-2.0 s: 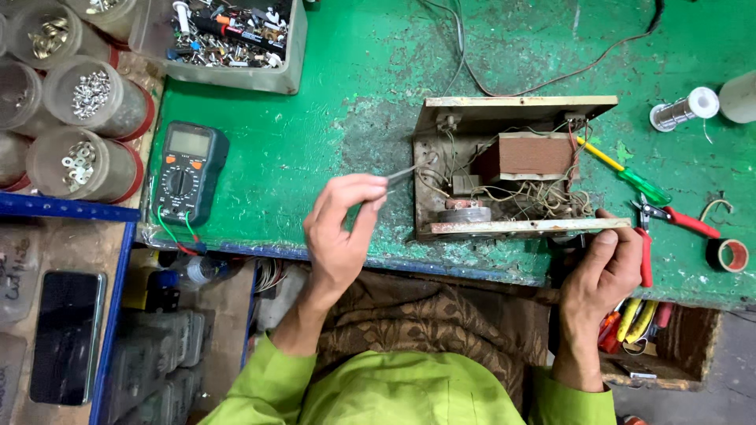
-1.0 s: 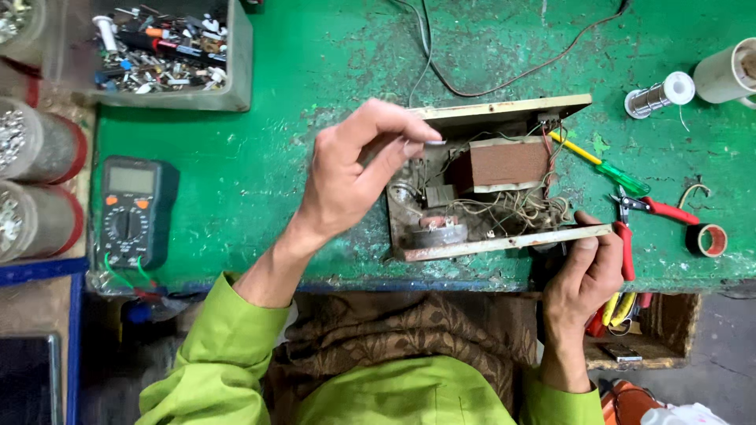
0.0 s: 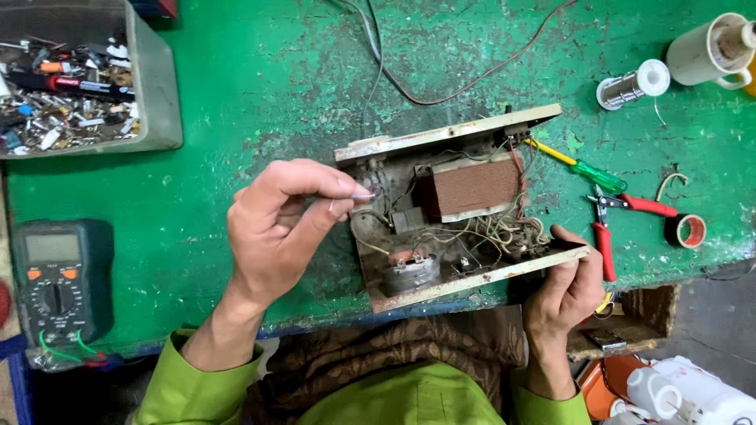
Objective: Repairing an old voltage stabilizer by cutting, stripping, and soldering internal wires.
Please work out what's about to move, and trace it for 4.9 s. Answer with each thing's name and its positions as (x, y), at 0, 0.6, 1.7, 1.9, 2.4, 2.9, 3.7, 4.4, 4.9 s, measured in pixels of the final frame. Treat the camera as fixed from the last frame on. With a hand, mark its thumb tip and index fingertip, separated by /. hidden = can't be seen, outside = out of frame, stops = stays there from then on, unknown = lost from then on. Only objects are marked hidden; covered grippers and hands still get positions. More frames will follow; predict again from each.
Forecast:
open voltage stabilizer chassis: (458, 210) (471, 207) (469, 197) (469, 196) (467, 194) (468, 194) (476, 202) (473, 200) (468, 194)
grey two-core cable: (361, 197) (331, 187) (270, 189) (274, 190) (270, 168) (265, 165) (271, 157) (260, 188) (270, 200)
left hand: (347, 199)/(341, 191) (330, 195)/(313, 185) (212, 144)/(225, 150) (221, 151)/(237, 151) (234, 143)/(221, 131) (234, 141)/(240, 131) (237, 140)/(263, 149) (208, 140)/(230, 151) (226, 146)/(244, 158)

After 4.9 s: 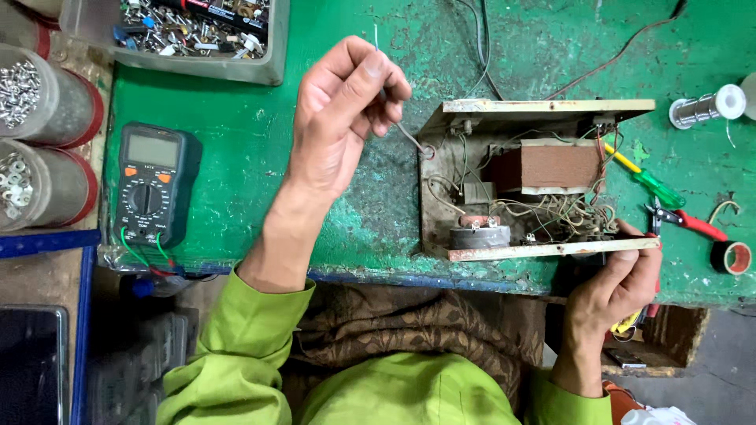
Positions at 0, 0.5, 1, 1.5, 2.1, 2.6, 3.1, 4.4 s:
open voltage stabilizer chassis: (534, 181) (529, 172) (532, 168) (542, 170) (549, 172) (550, 166) (545, 178) (563, 188)
grey two-core cable: (397, 124) (404, 112) (418, 101) (448, 130) (463, 144) (469, 134) (466, 128) (494, 160)
left hand: (381, 61)/(382, 81) (385, 61)/(386, 86) (394, 62)/(392, 88) (431, 104)/(412, 121) (448, 137)/(426, 146) (456, 134)/(431, 151) (459, 140)/(433, 155) (483, 163)/(493, 148)
right hand: (636, 247)/(622, 223) (639, 248)/(625, 223) (641, 251)/(626, 225) (635, 251)/(619, 227) (635, 255)/(617, 231) (644, 255)/(622, 234) (641, 270)/(625, 251) (706, 271)/(688, 251)

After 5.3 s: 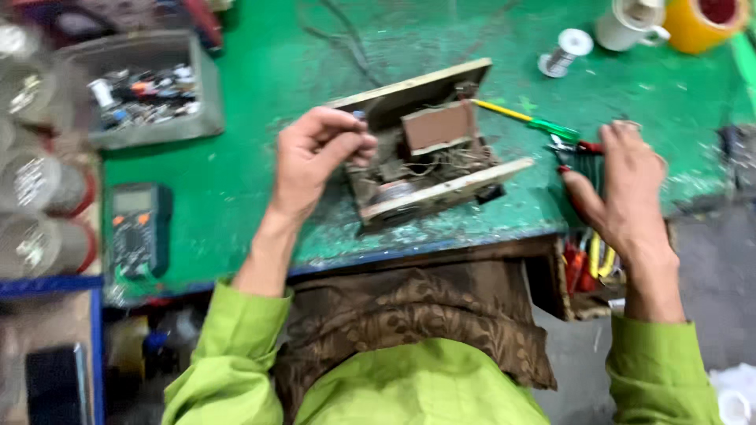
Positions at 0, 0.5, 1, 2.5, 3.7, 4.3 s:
grey two-core cable: (359, 120) (407, 174) (407, 178) (397, 170) (398, 180) (385, 185)
left hand: (361, 138)/(358, 128) (399, 176)/(400, 167) (401, 179)/(400, 170) (400, 172)/(401, 164) (392, 183)/(392, 172) (377, 185)/(379, 172)
right hand: (565, 179)/(597, 131) (426, 171)/(422, 131) (410, 187)/(410, 185) (408, 195)/(391, 172) (404, 191)/(408, 174) (381, 196)/(380, 187)

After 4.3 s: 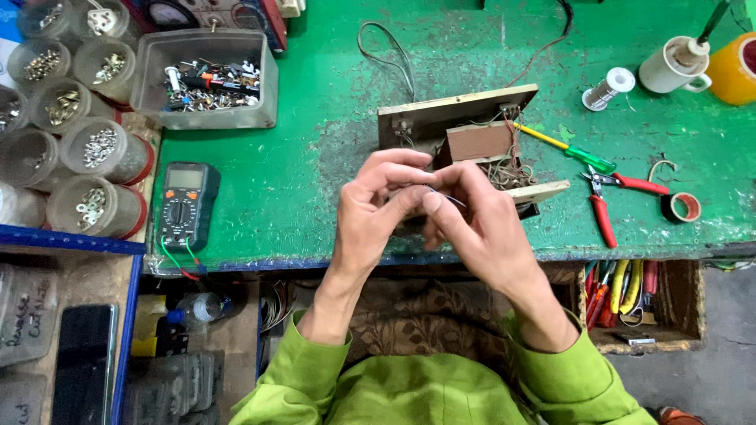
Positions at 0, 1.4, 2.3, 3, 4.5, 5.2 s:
grey two-core cable: (432, 190) (392, 186) (426, 181) (407, 183) (439, 142) (437, 87)
red-handled wire cutters: (604, 189) (604, 189) (604, 189) (604, 189) (604, 189) (617, 179)
left hand: (427, 188)/(429, 177) (387, 162)/(388, 158) (421, 179)/(421, 172) (405, 162)/(418, 154) (430, 146)/(435, 134) (440, 99)/(438, 95)
right hand: (428, 199)/(426, 192) (405, 222)/(398, 217) (430, 189)/(419, 202) (410, 198)/(400, 197) (526, 131)/(505, 107) (616, 192)/(633, 155)

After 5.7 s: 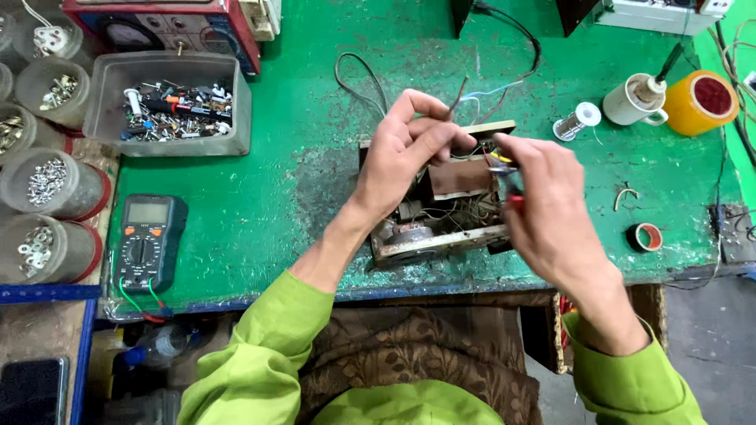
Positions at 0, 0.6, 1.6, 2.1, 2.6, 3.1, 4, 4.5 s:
grey two-core cable: (450, 113) (444, 126) (448, 139) (441, 148) (444, 155) (457, 143) (450, 158) (465, 147)
red-handled wire cutters: (510, 183) (452, 135) (457, 152) (455, 158) (464, 163) (484, 148) (469, 166) (508, 132)
left hand: (453, 128)/(445, 119) (442, 138)/(436, 131) (449, 149)/(452, 138) (453, 158)/(439, 150) (463, 161)/(437, 163) (449, 154)/(449, 152) (459, 165)/(441, 168) (453, 158)/(436, 179)
right hand: (521, 204)/(503, 140) (476, 164)/(467, 106) (481, 172)/(467, 137) (474, 185)/(458, 151) (476, 192)/(459, 155) (489, 179)/(473, 137) (477, 194)/(460, 160) (495, 168)/(492, 126)

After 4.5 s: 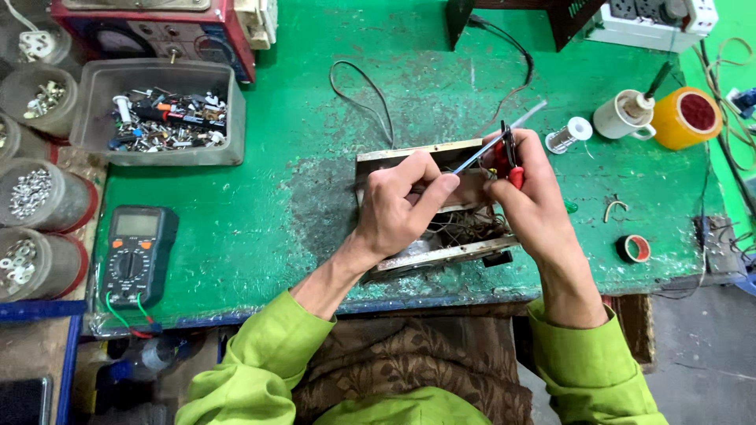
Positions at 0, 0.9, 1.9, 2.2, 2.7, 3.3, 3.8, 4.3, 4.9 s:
grey two-core cable: (463, 166) (445, 172) (417, 152) (401, 146) (397, 145) (386, 138) (382, 136) (385, 140) (388, 140)
red-handled wire cutters: (509, 158) (508, 157) (541, 141) (462, 197) (454, 165) (442, 152) (446, 146) (430, 157) (435, 159)
left hand: (451, 177)/(434, 197) (438, 178)/(442, 174) (422, 156)/(430, 146) (409, 146)/(418, 146) (408, 147)/(416, 144) (396, 139)/(404, 135) (391, 137)/(397, 133) (394, 144)/(400, 135) (400, 145)/(407, 137)
right hand: (492, 185)/(489, 144) (452, 174)/(472, 147) (513, 138)/(521, 120) (466, 208)/(451, 170) (449, 177)/(439, 145) (438, 164)/(428, 136) (443, 153)/(431, 119) (435, 168)/(415, 134) (440, 166)/(426, 151)

